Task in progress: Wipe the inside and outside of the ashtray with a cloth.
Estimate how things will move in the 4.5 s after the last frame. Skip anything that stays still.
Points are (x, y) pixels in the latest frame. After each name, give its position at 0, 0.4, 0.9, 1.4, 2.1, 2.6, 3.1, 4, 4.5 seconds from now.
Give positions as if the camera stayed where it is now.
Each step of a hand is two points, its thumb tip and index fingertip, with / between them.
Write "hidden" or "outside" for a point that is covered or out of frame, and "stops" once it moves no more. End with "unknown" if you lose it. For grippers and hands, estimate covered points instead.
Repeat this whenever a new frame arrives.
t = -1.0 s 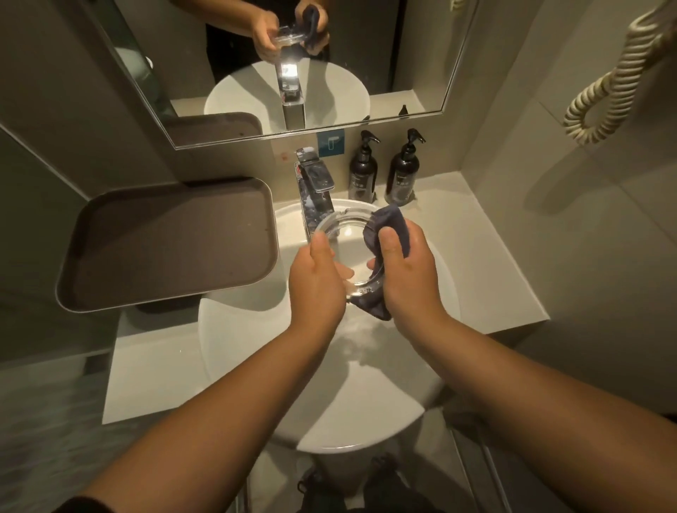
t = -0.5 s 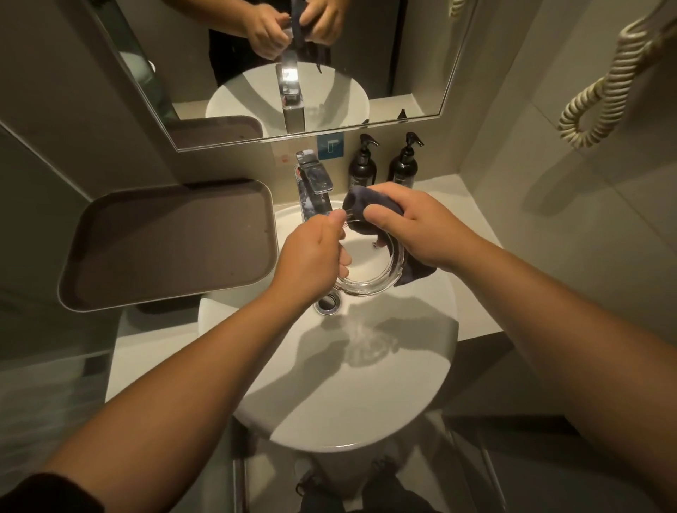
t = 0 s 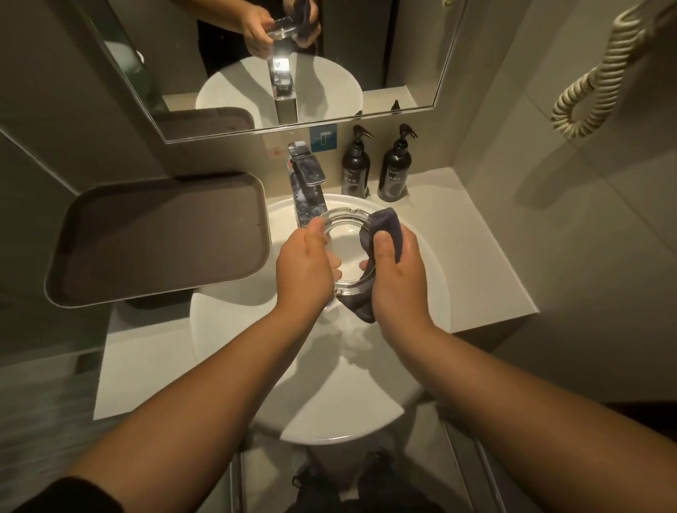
clear glass ashtray: (348, 250) (309, 268) (302, 298) (273, 311) (278, 393) (264, 434) (244, 417) (240, 424) (261, 424)
dark gray cloth: (373, 259) (353, 316) (378, 311) (369, 328) (381, 365) (370, 373) (363, 382) (349, 404) (346, 402)
left hand: (312, 217)/(330, 242) (273, 241)/(299, 267) (262, 270)/(285, 291) (230, 284)/(258, 305) (224, 378)/(261, 397) (208, 425)/(246, 442) (186, 405)/(226, 418) (191, 414)/(223, 429) (209, 413)/(243, 427)
right hand: (384, 231)/(379, 218) (351, 279)/(339, 280) (357, 288)/(352, 295) (344, 306)/(346, 295) (376, 352)/(359, 369) (375, 386)/(367, 388) (361, 389)/(353, 382) (339, 493)/(330, 470) (326, 470)/(336, 436)

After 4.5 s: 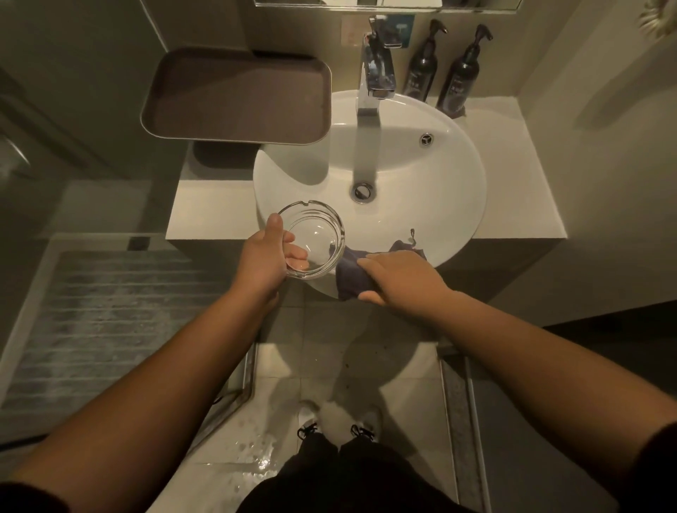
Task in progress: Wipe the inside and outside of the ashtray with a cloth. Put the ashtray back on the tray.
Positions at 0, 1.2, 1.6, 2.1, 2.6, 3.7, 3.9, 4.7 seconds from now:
clear glass ashtray: (309, 239) (329, 205) (295, 158) (242, 99) (235, 78) (242, 85) stops
left hand: (272, 217)/(295, 239) (284, 194)/(302, 220) (252, 149)/(269, 179) (204, 84)/(214, 115) (203, 58)/(211, 87) (211, 69)/(212, 92) stops
right hand: (352, 291)/(363, 275) (362, 180)/(361, 211) (324, 129)/(330, 167) (271, 78)/(272, 112) (259, 54)/(267, 85) (263, 63)/(271, 89) (263, 65)/(270, 89) (264, 69)/(270, 93)

